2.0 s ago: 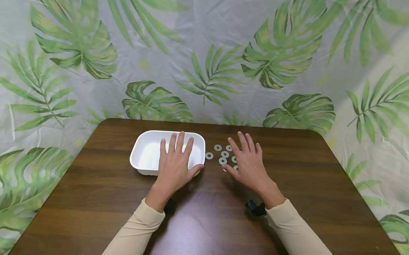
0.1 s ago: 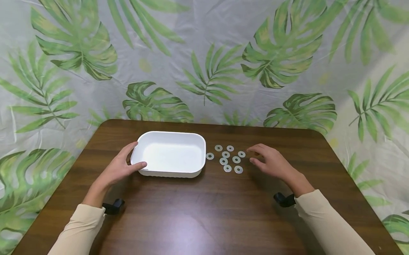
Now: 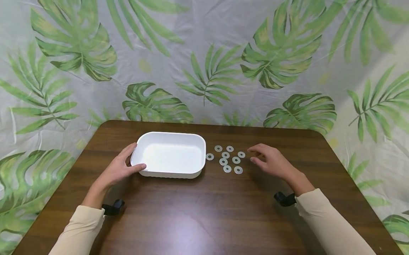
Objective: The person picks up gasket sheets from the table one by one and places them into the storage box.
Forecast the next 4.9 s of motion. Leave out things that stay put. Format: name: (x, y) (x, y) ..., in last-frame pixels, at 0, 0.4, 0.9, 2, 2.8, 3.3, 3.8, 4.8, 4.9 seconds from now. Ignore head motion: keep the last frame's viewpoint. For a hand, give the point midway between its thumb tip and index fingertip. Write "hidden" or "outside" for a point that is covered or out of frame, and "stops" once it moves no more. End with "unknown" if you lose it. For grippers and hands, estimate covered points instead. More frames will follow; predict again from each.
gray ring gasket: (242, 154) (242, 154) (242, 154) (241, 155) (242, 154) (242, 154) (242, 148) (208, 133) (203, 134)
right hand: (251, 155) (254, 150) (250, 150) (244, 154) (244, 154) (244, 154) (243, 149) (210, 134) (205, 135)

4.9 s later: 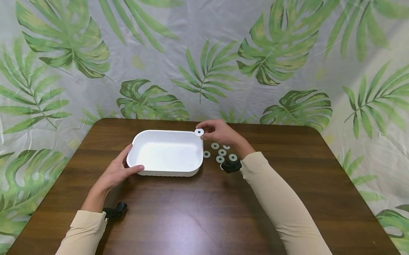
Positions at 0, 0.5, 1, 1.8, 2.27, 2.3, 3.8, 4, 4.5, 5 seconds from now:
gray ring gasket: (199, 132) (181, 138) (173, 143) (172, 145) (179, 155) stops
right hand: (201, 133) (183, 139) (176, 144) (175, 146) (181, 139) (182, 139) (211, 149) (209, 150) stops

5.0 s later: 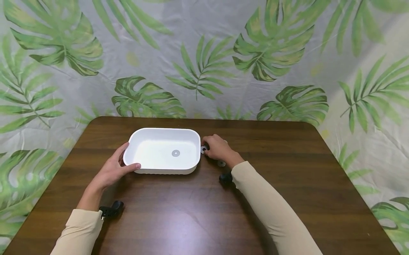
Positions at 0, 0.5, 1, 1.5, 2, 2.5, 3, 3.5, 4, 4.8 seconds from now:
gray ring gasket: (204, 149) (205, 151) (205, 151) (205, 151) (207, 147) (208, 140) (200, 136) (187, 138) (169, 146) (166, 149)
right hand: (205, 149) (208, 150) (208, 150) (208, 150) (210, 147) (211, 141) (203, 137) (190, 139) (174, 146) (171, 149)

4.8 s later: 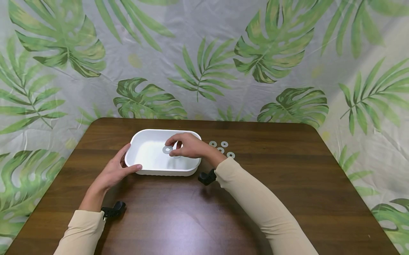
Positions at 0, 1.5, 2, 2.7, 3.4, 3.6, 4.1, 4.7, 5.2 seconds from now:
gray ring gasket: (167, 149) (170, 165) stops
right hand: (172, 150) (206, 149) (228, 150) (236, 150) (232, 153) stops

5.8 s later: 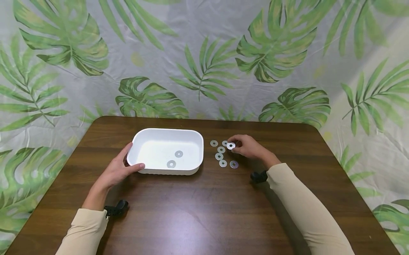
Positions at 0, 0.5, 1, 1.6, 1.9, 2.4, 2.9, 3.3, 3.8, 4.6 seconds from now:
gray ring gasket: (231, 146) (221, 139) (206, 133) (189, 138) (189, 140) (189, 141) (186, 141) (187, 155) stops
right hand: (232, 146) (222, 140) (207, 135) (191, 139) (190, 141) (191, 142) (189, 141) (196, 140) (218, 147) (236, 157)

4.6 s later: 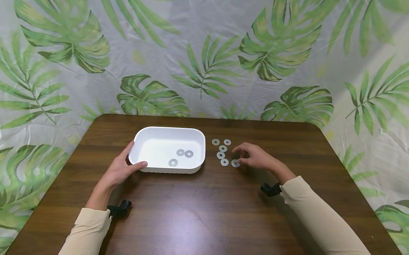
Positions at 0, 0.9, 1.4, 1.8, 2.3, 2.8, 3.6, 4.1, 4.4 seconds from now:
gray ring gasket: (236, 163) (236, 163) (235, 163) (236, 162) (236, 161) (237, 160) (237, 159) (236, 156) (236, 150)

